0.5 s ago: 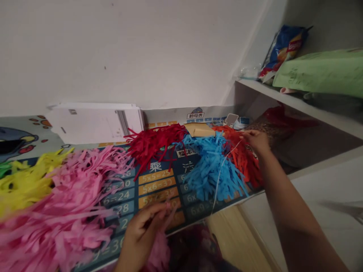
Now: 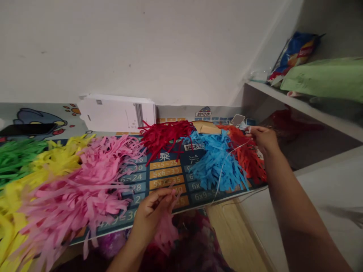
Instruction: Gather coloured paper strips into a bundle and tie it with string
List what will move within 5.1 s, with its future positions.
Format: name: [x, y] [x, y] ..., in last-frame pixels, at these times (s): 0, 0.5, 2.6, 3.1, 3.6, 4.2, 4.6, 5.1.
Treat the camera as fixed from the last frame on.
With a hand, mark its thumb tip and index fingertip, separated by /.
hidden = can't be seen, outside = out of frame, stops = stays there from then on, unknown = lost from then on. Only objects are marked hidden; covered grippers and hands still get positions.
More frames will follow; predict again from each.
pink paper tassel: [166, 229] [165, 222] [154, 240] [129, 252] stops
yellow fringed paper bundle: [45, 166] [45, 166] [45, 166] [45, 166] [45, 166] [38, 186] [48, 182] [52, 181]
white string: [224, 161] [183, 183] hidden hidden hidden hidden hidden hidden
left hand: [171, 196]/[172, 194] [163, 192]/[160, 190] [183, 251]/[183, 258] [13, 194]/[27, 190] [19, 223]/[35, 217] [16, 201]/[31, 197] [47, 194]/[47, 199] [58, 186]/[52, 191]
right hand: [247, 126]/[247, 129] [178, 190]/[176, 194] unknown

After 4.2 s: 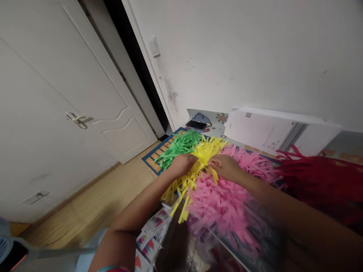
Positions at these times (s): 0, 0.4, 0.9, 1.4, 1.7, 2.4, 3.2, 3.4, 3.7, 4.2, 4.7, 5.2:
yellow fringed paper bundle: [201, 160] [203, 159] [204, 160] [200, 162] [201, 162] [200, 161] [200, 164] [201, 164] [200, 163] [189, 156] [181, 111] [258, 137]
left hand: [193, 162]/[196, 163] [200, 165]/[198, 168] [203, 163]/[200, 164] [202, 161]/[199, 163] [201, 159]/[198, 162] [197, 163]/[196, 161] [200, 164]/[198, 161] [201, 165]/[198, 162] [201, 164]/[198, 161] [183, 144]/[186, 143] [171, 88]/[177, 87] [283, 115]/[278, 119]
right hand: [209, 164]/[208, 167] [210, 162]/[211, 165] [212, 159]/[211, 159] [208, 167]/[204, 166] [208, 167]/[204, 163] [208, 166]/[208, 166] [209, 165]/[205, 162] [209, 164]/[207, 163] [207, 163]/[207, 165] [204, 170]/[206, 170] [211, 164]/[208, 164] [253, 181]/[261, 144]

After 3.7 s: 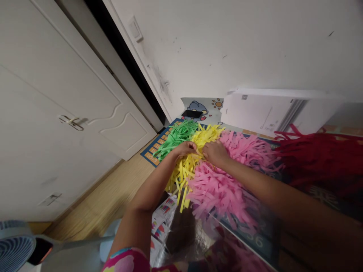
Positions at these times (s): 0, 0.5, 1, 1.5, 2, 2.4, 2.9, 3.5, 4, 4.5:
yellow fringed paper bundle: [197, 153] [185, 147] [170, 100] [252, 119] [352, 204] [356, 248] [336, 231] [336, 237] [349, 243] [348, 240]
left hand: [199, 153]/[195, 151] [178, 136]/[181, 134] [154, 74]/[161, 74] [275, 90]/[270, 96] [315, 217]/[328, 218] [338, 265]/[338, 264] [309, 216]/[297, 216] [302, 218]/[294, 217] [323, 247]/[317, 241] [326, 236]/[314, 231]
right hand: [204, 151]/[205, 153] [201, 159]/[203, 158] [207, 153]/[205, 153] [244, 166]/[251, 127] [347, 237]/[359, 236] outside outside outside outside outside

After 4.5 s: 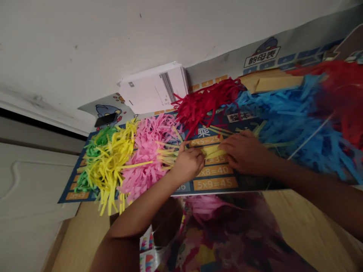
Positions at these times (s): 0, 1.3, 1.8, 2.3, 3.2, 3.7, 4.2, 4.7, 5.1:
yellow fringed paper bundle: [213, 153] [211, 150] [211, 150] [210, 149] [208, 150] [207, 149] [209, 148] [205, 142] [220, 184]
left hand: [205, 159]/[203, 160] [199, 153]/[197, 153] [203, 155]/[202, 154] [196, 153]/[196, 154] [201, 154]/[202, 155] [200, 150]/[200, 152] [196, 149]/[197, 148] [204, 149]/[204, 149] [204, 175]/[213, 171]
right hand: [225, 154]/[219, 150] [222, 145]/[228, 146] [218, 149]/[222, 152] [224, 145]/[226, 147] [219, 147]/[221, 151] [215, 146]/[218, 147] [221, 144]/[221, 145] [210, 145]/[213, 149] [211, 177]/[213, 177]

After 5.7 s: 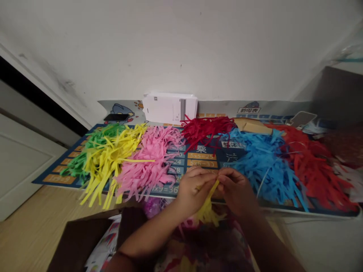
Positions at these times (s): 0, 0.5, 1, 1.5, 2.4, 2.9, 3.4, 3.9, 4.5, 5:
yellow fringed paper bundle: [208, 204] [194, 185] [193, 190] [198, 198] [200, 200] [199, 199] [201, 202] [206, 194] [206, 189] [198, 200]
white string: [265, 177] [265, 177] [265, 177] [265, 177] [265, 177] [265, 177] [265, 177] [265, 177] [270, 164] [225, 177]
left hand: [215, 179]/[221, 180] [198, 160]/[200, 168] [198, 161]/[198, 171] [207, 173]/[209, 175] [212, 182]/[214, 177] [212, 179]/[212, 176] [212, 180]/[217, 180] [215, 177]/[217, 178] [211, 172]/[214, 174] [207, 176]/[202, 176]
right hand: [218, 176]/[221, 176] [224, 142]/[222, 143] [224, 141]/[223, 144] [213, 175]/[214, 171] [214, 181]/[214, 178] [216, 180]/[216, 177] [220, 180]/[219, 174] [279, 149]/[276, 149] [315, 127]/[317, 135] [222, 183]/[219, 187]

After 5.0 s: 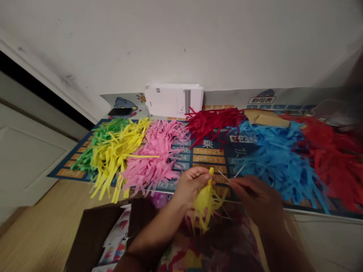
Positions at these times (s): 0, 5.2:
green fringed paper bundle: [103, 136] [110, 103]
left hand: [214, 175]/[208, 174] [106, 90]/[109, 92]
right hand: [231, 183]/[228, 186] [165, 132]/[163, 110]

